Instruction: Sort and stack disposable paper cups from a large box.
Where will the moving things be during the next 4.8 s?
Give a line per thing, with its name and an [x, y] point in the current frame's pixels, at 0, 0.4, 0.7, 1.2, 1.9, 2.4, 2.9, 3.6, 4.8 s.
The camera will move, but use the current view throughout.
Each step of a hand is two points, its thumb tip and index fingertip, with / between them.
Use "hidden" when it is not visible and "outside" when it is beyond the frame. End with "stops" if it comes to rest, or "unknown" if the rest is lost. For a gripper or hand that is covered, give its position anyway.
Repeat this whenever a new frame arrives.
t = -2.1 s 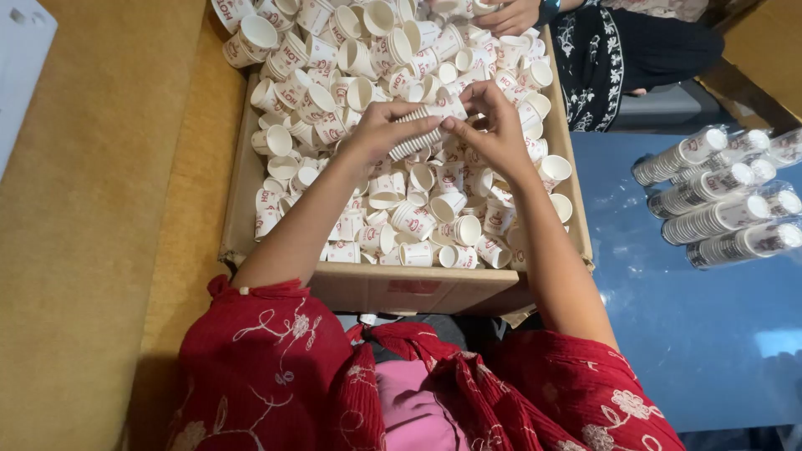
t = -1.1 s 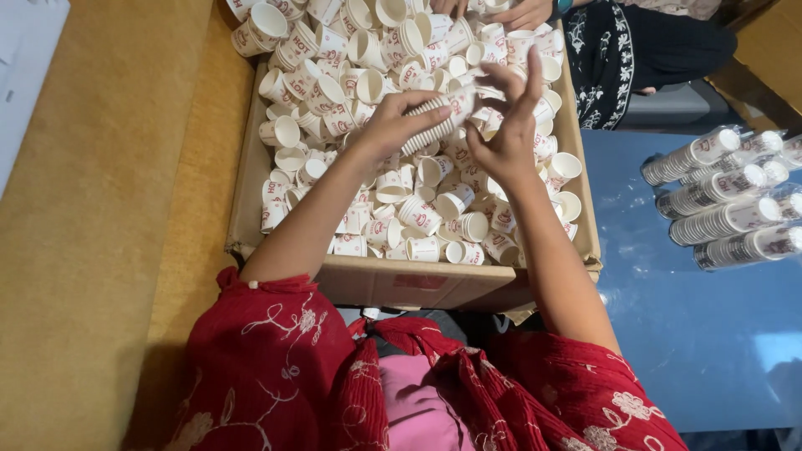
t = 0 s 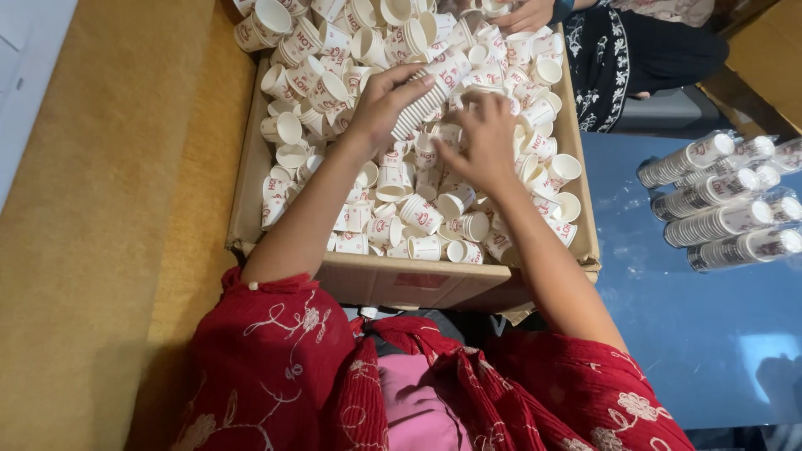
tall stack of white paper cups: [429, 98] [436, 121] [440, 131] [436, 110] [440, 108] [443, 111] [446, 110] [443, 112] [456, 125]
left hand: [429, 80]/[436, 69] [445, 113]/[447, 104] [455, 125]/[449, 111] [444, 101]/[443, 84] [443, 96]/[448, 75] [447, 99]/[452, 80] [446, 100]/[452, 82] [446, 101]/[452, 82] [456, 109]/[465, 100]
right hand: [437, 140]/[448, 120] [471, 129]/[490, 104] [480, 121]/[475, 92] [464, 168]/[477, 133] [503, 111]/[509, 81] [469, 130]/[479, 113] [466, 135]/[480, 135] [467, 170]/[468, 153] [515, 129]/[505, 116]

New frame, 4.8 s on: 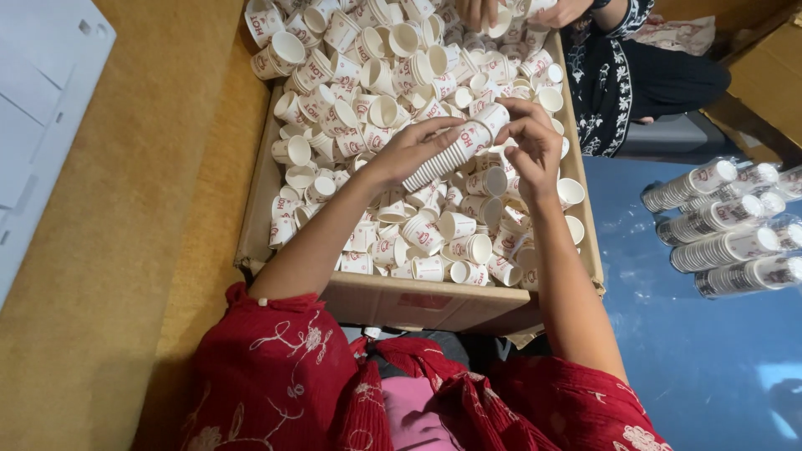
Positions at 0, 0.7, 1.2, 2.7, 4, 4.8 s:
tall stack of white paper cups: [455, 148] [436, 130] [447, 136] [459, 149] [467, 139] [498, 115]
left hand: [454, 133]/[463, 124] [439, 105]/[449, 114] [447, 115]/[458, 124] [461, 130]/[467, 118] [449, 118]/[437, 112] outside
right hand: [511, 152]/[500, 140] [501, 176]/[494, 165] [503, 145]/[507, 135] [490, 147]/[503, 115] [433, 188]/[507, 91] [453, 153]/[553, 70]

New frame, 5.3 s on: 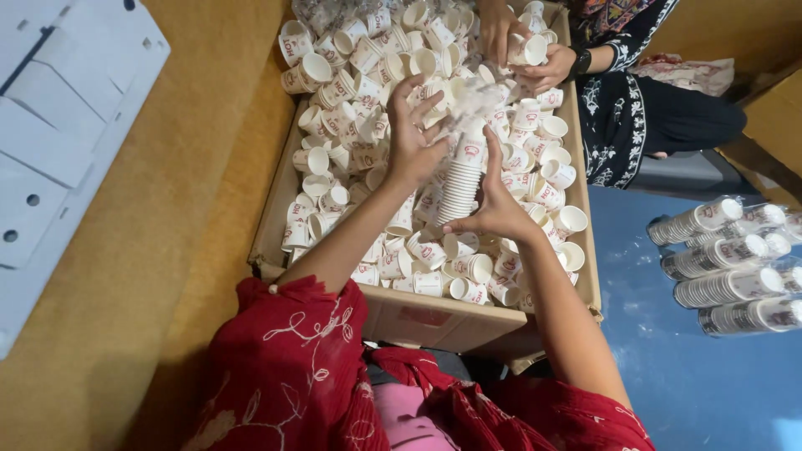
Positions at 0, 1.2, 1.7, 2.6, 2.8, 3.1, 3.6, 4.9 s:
tall stack of white paper cups: [464, 175] [459, 191] [446, 188] [463, 145] [456, 148] [429, 157] [464, 155] [455, 138]
clear printed plastic sleeve: [469, 103] [412, 105] [423, 100] [443, 95] [430, 99] [397, 97] [454, 111] [459, 146]
left hand: [447, 136]/[434, 90] [402, 106]/[413, 108] [426, 110]/[432, 112] [466, 145]/[450, 116] [457, 129]/[437, 104] [436, 110]/[436, 119] [476, 148]/[480, 156] [458, 126]/[469, 139]
right hand: [447, 229]/[493, 127] [455, 241]/[473, 133] [449, 235]/[452, 146] [463, 185]/[491, 155] [457, 189]/[483, 166] [443, 210]/[450, 169] [467, 172]/[490, 162] [486, 173]/[492, 160]

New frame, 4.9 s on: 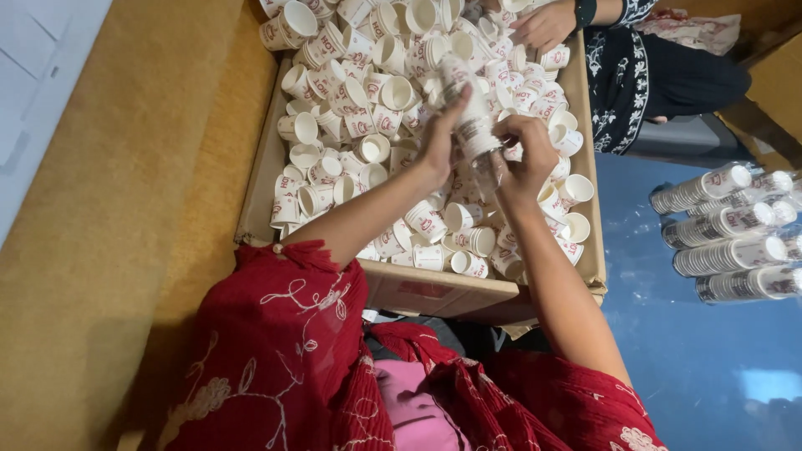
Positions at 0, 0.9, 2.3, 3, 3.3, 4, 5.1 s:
tall stack of white paper cups: [466, 106] [454, 83] [542, 121] [540, 117] [540, 122] [748, 196] [698, 224]
clear printed plastic sleeve: [470, 115] [458, 92] [538, 121] [540, 117] [540, 122] [748, 196] [698, 224]
left hand: [470, 93]/[480, 108] [494, 121]/[491, 121] [483, 127]/[488, 125] [475, 109]/[482, 109] [470, 112]/[472, 102] [484, 115]/[490, 120] [465, 105]/[462, 105]
right hand: [498, 147]/[505, 132] [503, 133]/[522, 120] [573, 109]/[576, 97] [526, 121]/[593, 101] [507, 133]/[581, 105] [713, 197]/[798, 177] [504, 113]/[517, 113]

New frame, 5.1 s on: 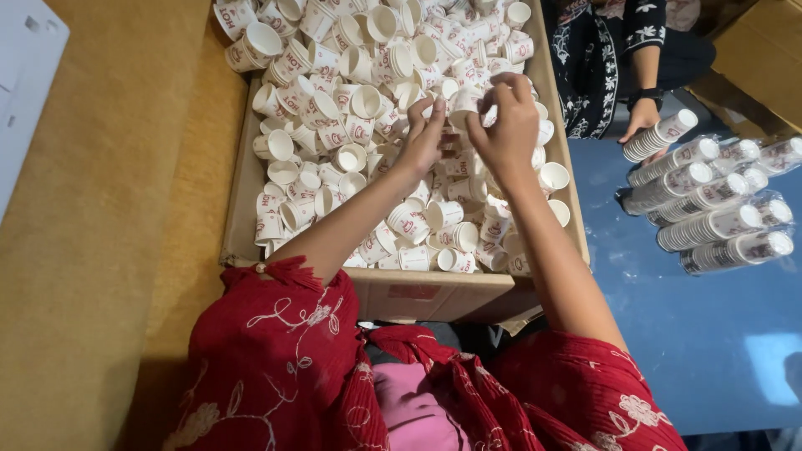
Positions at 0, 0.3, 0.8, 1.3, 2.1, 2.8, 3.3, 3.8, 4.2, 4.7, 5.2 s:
short stack of white paper cups: [464, 105] [402, 102] [416, 111] [422, 117] [439, 127] [416, 106] [407, 102] [415, 104] [415, 107] [442, 127] [434, 117]
few nested white paper cups: hidden hidden hidden hidden hidden hidden [445, 105] [488, 107] [517, 103] [452, 126] hidden
left hand: [437, 104]/[436, 105] [393, 96]/[390, 87] [407, 101]/[406, 97] [416, 106]/[419, 105] [439, 120]/[435, 112] [384, 83]/[403, 81] [377, 84]/[397, 85] [386, 82]/[407, 87] [386, 83]/[408, 90] [425, 100]/[439, 113] [413, 92]/[422, 108]
right hand: [475, 108]/[487, 107] [464, 114]/[458, 101] [476, 120]/[478, 109] [510, 105]/[518, 105] [467, 127]/[476, 121] [480, 114]/[475, 94] [447, 128]/[454, 95] [503, 87]/[518, 81] [512, 80]/[547, 69] [458, 108]/[464, 106] [473, 123]/[487, 122]

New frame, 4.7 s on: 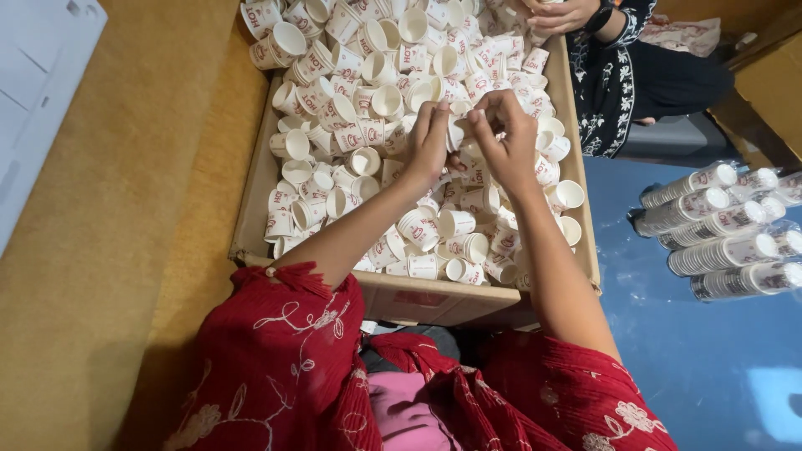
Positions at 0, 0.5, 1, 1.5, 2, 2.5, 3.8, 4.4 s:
short stack of white paper cups: [456, 129] [448, 118] [444, 120] [437, 117] [448, 122] [445, 116] [414, 91] [441, 107]
left hand: [440, 101]/[452, 115] [428, 93]/[435, 109] [426, 93]/[430, 98] [417, 87]/[427, 97] [440, 101]/[436, 105] [432, 95]/[427, 95] [419, 79]/[409, 77] [448, 97]/[432, 91]
right hand: [473, 110]/[480, 108] [487, 127]/[500, 126] [482, 110]/[484, 102] [475, 118]/[483, 106] [469, 110]/[479, 115] [476, 132]/[477, 122] [430, 157]/[442, 144] [480, 110]/[476, 111]

